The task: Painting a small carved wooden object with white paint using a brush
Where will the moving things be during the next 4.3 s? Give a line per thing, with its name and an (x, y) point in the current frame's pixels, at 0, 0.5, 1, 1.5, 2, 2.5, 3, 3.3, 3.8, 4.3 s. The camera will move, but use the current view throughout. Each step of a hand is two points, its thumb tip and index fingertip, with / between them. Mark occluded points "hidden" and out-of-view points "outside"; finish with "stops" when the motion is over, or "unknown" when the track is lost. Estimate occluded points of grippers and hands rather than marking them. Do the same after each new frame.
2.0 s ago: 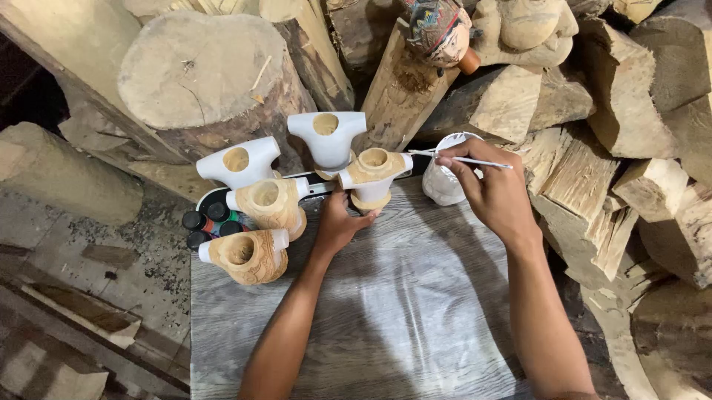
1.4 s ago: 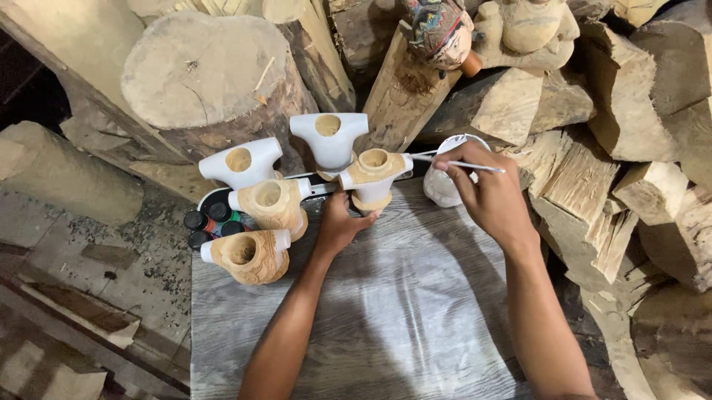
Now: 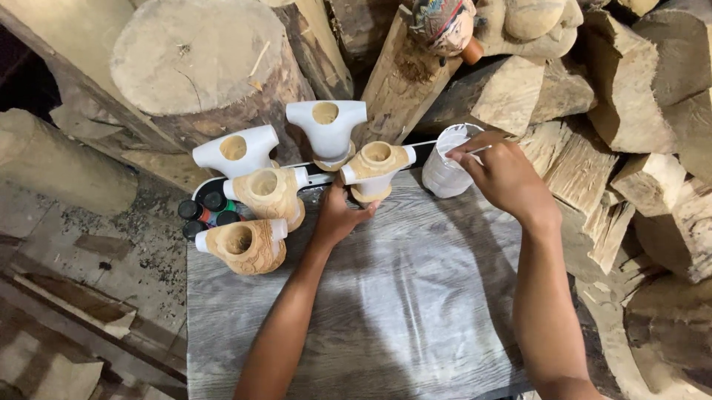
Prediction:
carved wooden puppet torso, partly white: (376, 168) (369, 182) (372, 181) (374, 179) (373, 178) (373, 176) (373, 178) (373, 173) (377, 173) (379, 174)
thin white paintbrush: (472, 152) (470, 147) (503, 124) (474, 143) (480, 129) (496, 125) (462, 147) (499, 125) (469, 141) (512, 116)
left hand: (383, 205)/(360, 169) (376, 207)/(364, 177) (374, 211)/(368, 178) (380, 208)/(362, 172) (376, 216)/(365, 184) (384, 211)/(359, 172) (375, 214)/(366, 174) (381, 213)/(363, 175) (383, 213)/(360, 181) (387, 212)/(371, 181)
right hand: (451, 155)/(474, 171) (462, 163)/(460, 158) (485, 130)/(487, 133) (465, 162)/(461, 152) (469, 143)/(471, 144) (486, 133)/(485, 134) (458, 161)/(460, 160) (488, 132)/(487, 138) (463, 155)/(461, 151) (521, 116)/(514, 115)

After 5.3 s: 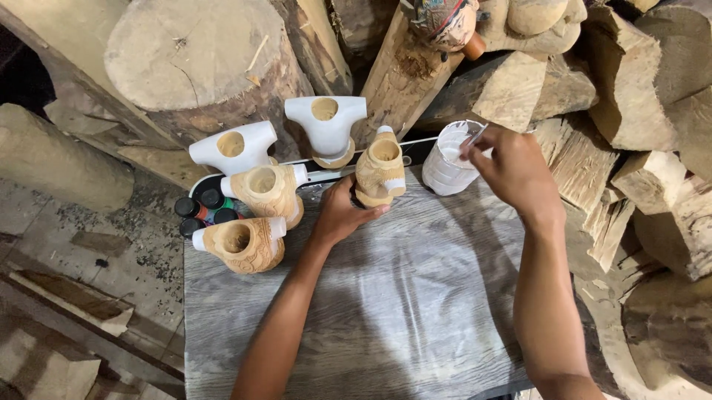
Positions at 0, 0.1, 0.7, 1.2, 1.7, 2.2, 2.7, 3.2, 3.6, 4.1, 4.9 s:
thin white paintbrush: (473, 141) (487, 129) (502, 128) (522, 125) (517, 137) (538, 130) (453, 204) (442, 204) (439, 203) stops
left hand: (390, 211)/(369, 176) (390, 209)/(370, 175) (385, 206)/(370, 178) (396, 203)/(370, 183) stops
right hand: (466, 158)/(466, 158) (479, 143)/(474, 141) (489, 133)/(492, 150) (512, 125)/(499, 150) (498, 138)/(492, 146) (515, 130)/(526, 126) (444, 204)/(454, 207) (438, 207)/(434, 204) (433, 205)/(434, 201) stops

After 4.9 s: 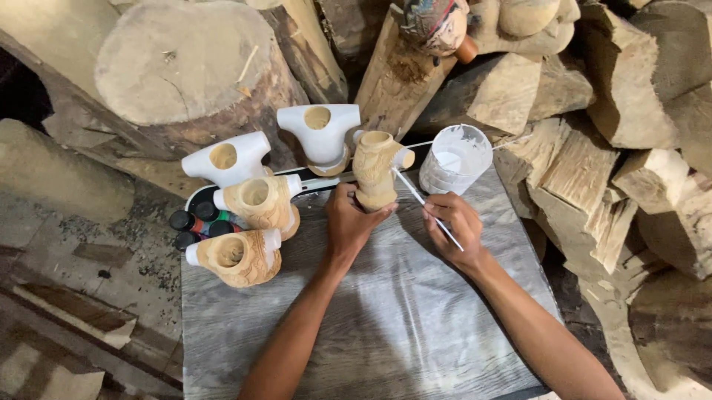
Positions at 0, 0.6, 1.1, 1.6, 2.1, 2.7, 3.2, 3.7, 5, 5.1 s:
thin white paintbrush: (427, 208) (428, 207) (425, 204) (422, 210) (413, 220) (419, 220) (424, 208) (425, 211) (491, 168) (483, 155)
right hand: (422, 212)/(424, 209) (423, 211)/(426, 209) (423, 211)/(423, 206) (418, 216)/(419, 213) (407, 223)/(409, 224) (411, 222)/(412, 221) (419, 211)/(422, 209) (418, 216)/(423, 218) (479, 173)/(485, 167) (473, 165)/(471, 156)

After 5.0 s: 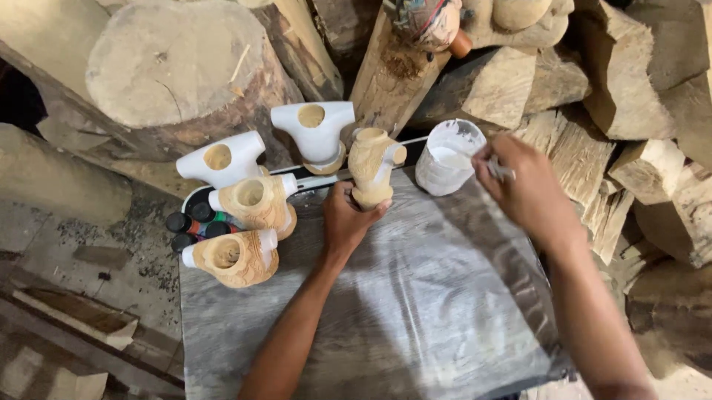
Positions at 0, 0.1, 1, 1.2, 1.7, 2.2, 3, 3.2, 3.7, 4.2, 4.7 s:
thin white paintbrush: (489, 166) (482, 153) (522, 124) (523, 144) (540, 148) (431, 210) (428, 199) (418, 204) (416, 210) (419, 207) (426, 206)
right hand: (478, 172)/(483, 165) (472, 163)/(470, 154) (520, 116)/(506, 124) (500, 144)/(493, 158) (525, 139)/(511, 154) (427, 218)/(426, 217) (424, 202)/(423, 200) (414, 209)/(413, 207) (411, 211)/(410, 211) (414, 210)/(412, 208) (420, 206)/(419, 204)

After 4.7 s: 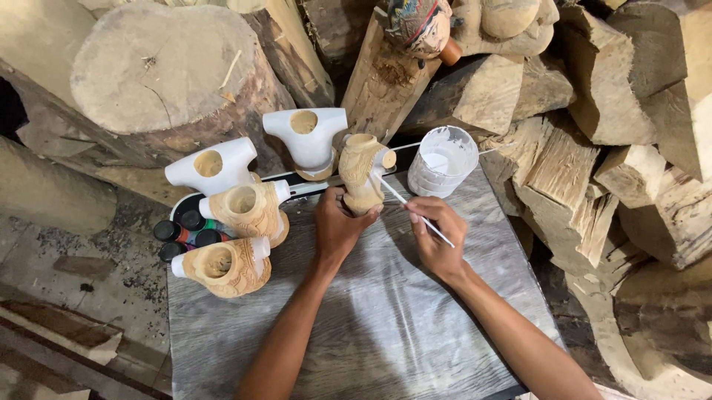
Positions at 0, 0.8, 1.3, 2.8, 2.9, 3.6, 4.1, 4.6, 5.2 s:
thin white paintbrush: (416, 211) (428, 201) (426, 204) (396, 226) (399, 221) (419, 210) (406, 218) stops
right hand: (410, 211)/(409, 209) (424, 200)/(424, 199) (423, 203)/(424, 203) (389, 228)/(392, 231) (395, 224)/(393, 225) (413, 210)/(413, 209) (400, 219)/(398, 217) (404, 214)/(402, 212) (405, 215)/(402, 214)

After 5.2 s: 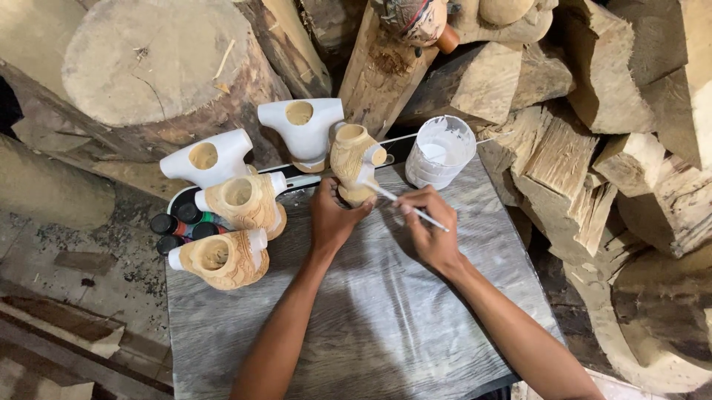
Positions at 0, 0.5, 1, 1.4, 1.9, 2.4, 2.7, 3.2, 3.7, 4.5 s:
thin white paintbrush: (406, 206) (407, 207) (415, 199) (411, 202) (416, 199) (418, 202) (425, 193) (428, 189) (426, 193) (422, 197)
right hand: (403, 205)/(400, 205) (401, 207)/(400, 207) (415, 198)/(412, 197) (408, 201)/(406, 202) (415, 198)/(412, 199) (413, 202)/(410, 201) (424, 190)/(420, 189) (428, 189)/(426, 188) (423, 191)/(421, 191) (418, 195)/(415, 194)

